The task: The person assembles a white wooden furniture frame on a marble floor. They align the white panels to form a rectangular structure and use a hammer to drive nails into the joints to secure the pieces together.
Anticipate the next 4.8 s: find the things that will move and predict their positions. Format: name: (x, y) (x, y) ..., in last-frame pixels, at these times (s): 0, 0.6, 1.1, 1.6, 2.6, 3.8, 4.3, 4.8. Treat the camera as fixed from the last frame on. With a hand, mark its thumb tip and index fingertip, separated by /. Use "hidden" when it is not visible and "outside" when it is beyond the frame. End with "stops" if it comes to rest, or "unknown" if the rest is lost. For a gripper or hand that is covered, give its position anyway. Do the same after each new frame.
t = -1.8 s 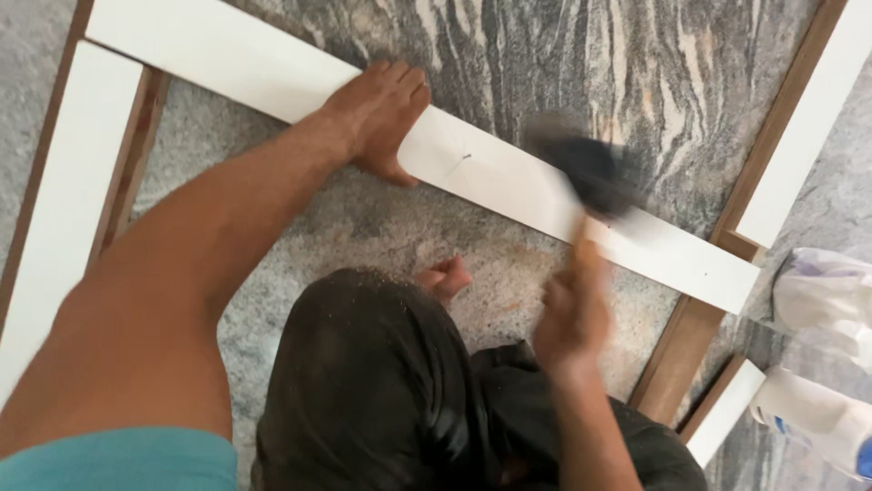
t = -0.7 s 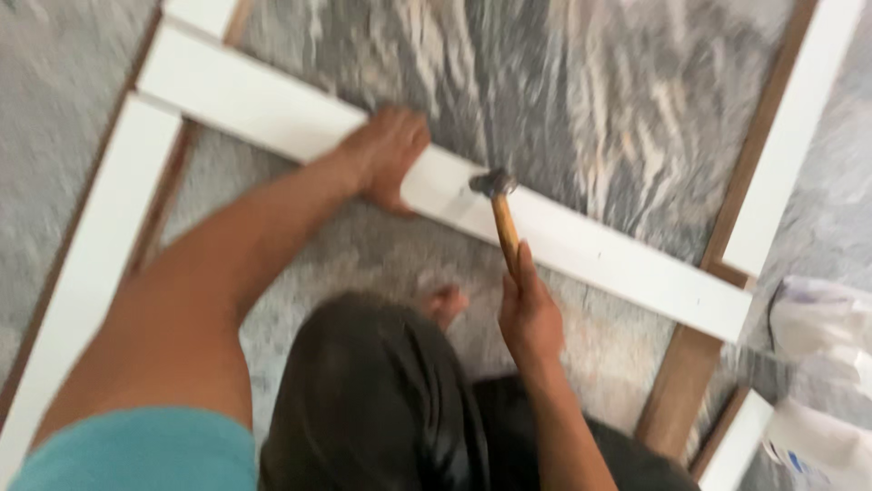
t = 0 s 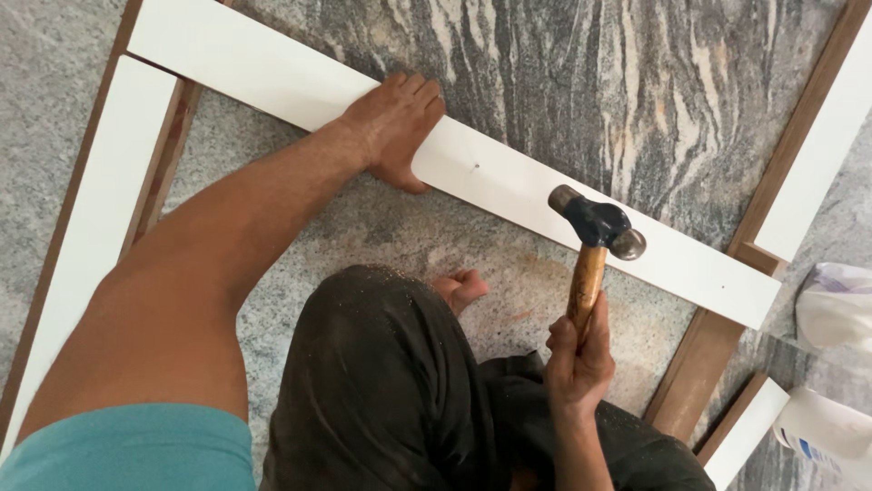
ball-peen hammer with wooden handle: (586, 286) (565, 284) (564, 278) (563, 281) (558, 273) (653, 257) (670, 292) (578, 274)
left hand: (418, 191)/(426, 107) (415, 196)/(428, 118) (442, 204)/(467, 121) (433, 202)/(470, 128) (440, 199)/(469, 121) (448, 195)/(471, 110) (441, 206)/(462, 123) (447, 207)/(464, 128)
right hand: (567, 321)/(606, 290) (554, 323)/(587, 291) (555, 320)/(587, 289) (555, 319)/(587, 289) (549, 315)/(583, 283) (608, 294)/(644, 262) (607, 311)/(624, 283) (541, 280)/(574, 243)

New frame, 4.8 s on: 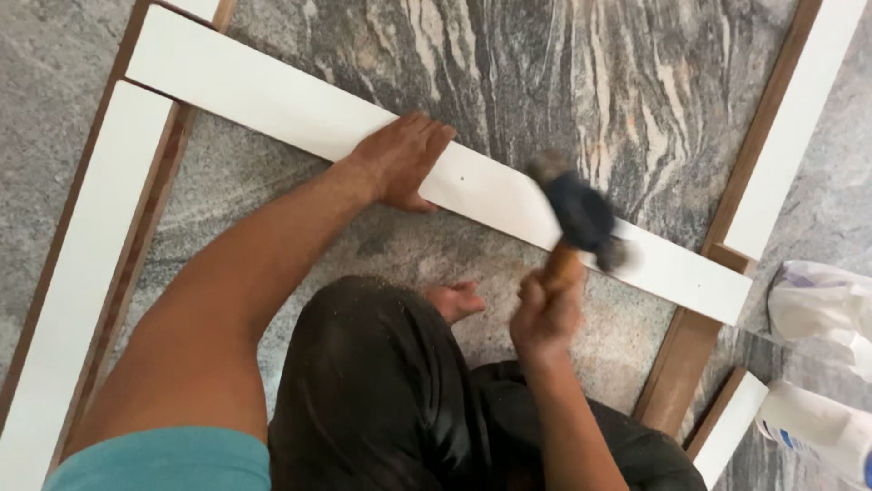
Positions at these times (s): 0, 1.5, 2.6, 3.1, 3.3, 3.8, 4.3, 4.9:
ball-peen hammer with wooden handle: (560, 270) (530, 334) (510, 324) stops
white plastic bag of nails: (822, 311) (822, 311) (822, 311) (836, 303) (793, 304) (771, 302) stops
left hand: (429, 210)/(442, 133) (335, 149)/(370, 66) (424, 173)/(411, 136) (468, 169)/(452, 138) (430, 142)/(410, 112) (477, 145)/(458, 123) (587, 188)/(571, 171) (528, 194)/(505, 175)
right hand: (521, 275)/(550, 238) (521, 355)/(518, 348) (620, 442)/(647, 404) (790, 326)/(785, 324) (750, 344)/(743, 344) (759, 305)/(758, 311) (812, 328)/(808, 324) (605, 314)/(603, 315)

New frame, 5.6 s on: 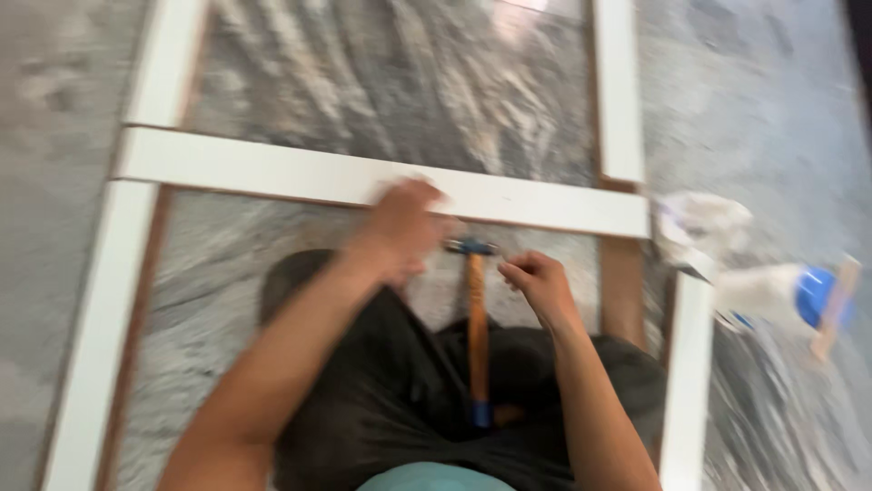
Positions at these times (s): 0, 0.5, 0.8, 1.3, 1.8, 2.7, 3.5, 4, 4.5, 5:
ball-peen hammer with wooden handle: (477, 316) (477, 316) (498, 321) (511, 284) (511, 254) (503, 246) (504, 249) (485, 224) (349, 168) (343, 147)
small metal nail: (501, 259) (500, 256) hidden hidden hidden (303, 171) (312, 170) (314, 171) (313, 166) (310, 163)
left hand: (448, 228)/(438, 207) (498, 250)/(496, 247) (345, 171)/(357, 162) (155, 348)/(148, 342) (287, 172)/(280, 165) (311, 168)/(305, 167) (317, 169)/(311, 162) (315, 167)/(303, 146) (314, 166)/(296, 142) (309, 161)/(291, 136)
right hand: (504, 268)/(507, 270) (499, 265)/(504, 264) (488, 315)/(510, 307) (508, 279)/(507, 282) (506, 260)/(506, 258) (501, 256)/(499, 257) (501, 258)/(500, 257) (485, 248)/(492, 220) (370, 196)/(362, 160) (362, 179)/(359, 145)

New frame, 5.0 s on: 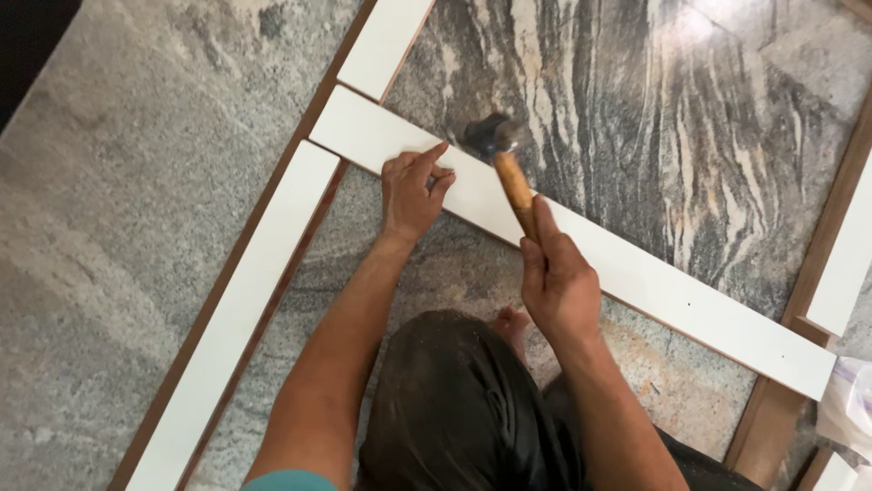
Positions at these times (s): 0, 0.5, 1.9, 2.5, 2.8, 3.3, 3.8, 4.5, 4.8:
ball-peen hammer with wooden handle: (522, 202) (544, 193) (589, 286) (554, 246) (552, 214) (578, 202) (581, 208) (483, 212) (578, 220)
left hand: (452, 175)/(447, 144) (463, 196)/(428, 126) (414, 209)/(437, 143) (413, 213)/(440, 146) (412, 209)/(440, 142) (408, 203)/(431, 138) (410, 201)/(437, 131) (411, 206)/(427, 156) (412, 199)/(434, 137)
right hand: (525, 243)/(537, 202) (543, 238)/(566, 195) (586, 330)/(604, 298) (562, 288)/(576, 254) (557, 257)/(575, 217) (577, 242)/(601, 203) (561, 237)/(586, 202) (514, 257)/(516, 221) (574, 238)/(560, 217)

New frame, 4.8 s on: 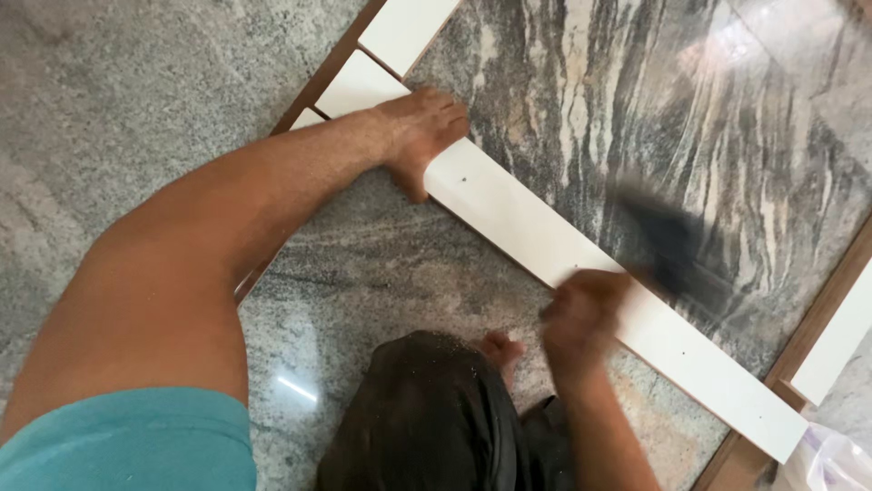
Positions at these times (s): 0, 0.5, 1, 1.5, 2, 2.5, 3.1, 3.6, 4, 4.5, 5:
ball-peen hammer with wooden handle: (620, 284) (563, 241) (510, 235) (505, 223) (562, 462) outside outside outside (532, 402) (546, 391) (545, 396)
small metal nail: hidden hidden hidden hidden hidden (582, 435) (574, 393) (558, 434) (323, 84) (360, 55) hidden
left hand: (413, 197)/(450, 135) (414, 194)/(448, 131) (415, 197)/(446, 136) (424, 203)/(448, 142) (397, 226)/(446, 170) (375, 251)/(382, 220) (486, 396)/(464, 350) (584, 445)/(564, 433) (315, 76)/(318, 72) (357, 62)/(354, 54) (407, 106)/(417, 106)
right hand: (585, 282)/(577, 259) (526, 265)/(539, 232) (520, 255)/(537, 211) (508, 267)/(524, 223) (539, 455)/(541, 412) (586, 446)/(590, 447) (576, 399)/(580, 396) (554, 431)/(569, 416) (524, 422)/(543, 411) (535, 409)/(537, 400) (533, 411)/(534, 401)

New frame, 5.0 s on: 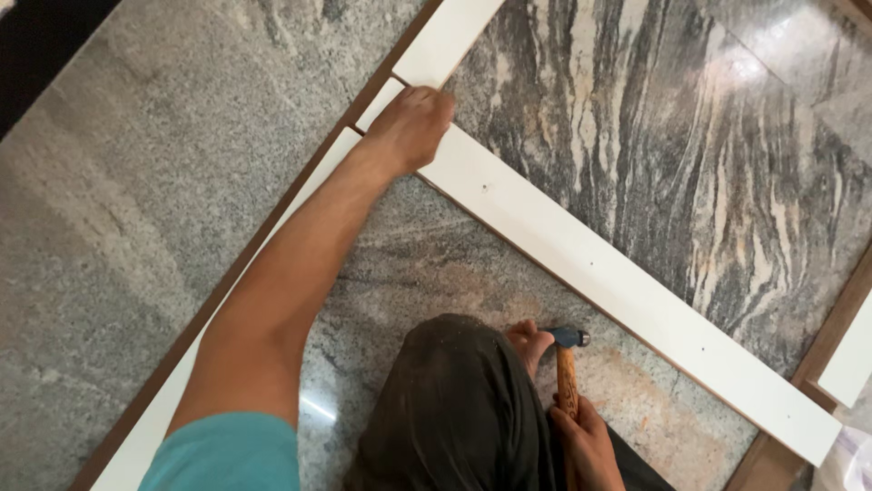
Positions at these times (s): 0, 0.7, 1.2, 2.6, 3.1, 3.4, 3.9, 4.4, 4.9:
ball-peen hammer with wooden handle: (567, 396) (561, 397) (563, 396) (560, 388) (612, 353) (580, 240) (446, 146) (412, 107) (410, 98)
white laminated plank: (461, 22) (460, 33) outside stops
left hand: (425, 123)/(434, 123) (421, 123)/(434, 112) (396, 169)/(402, 156) (357, 84)/(367, 85) (379, 92)/(376, 86) (383, 90)/(380, 83) (377, 94)/(371, 69) (373, 90)/(359, 57) (370, 87)/(357, 54)
right hand: (555, 407)/(556, 399) (552, 410)/(552, 402) (553, 404)/(551, 396) (549, 400)/(549, 395) (592, 371)/(601, 356) (561, 271)/(581, 231) (461, 189)/(471, 144) (438, 161)/(434, 112) (437, 152)/(432, 105)

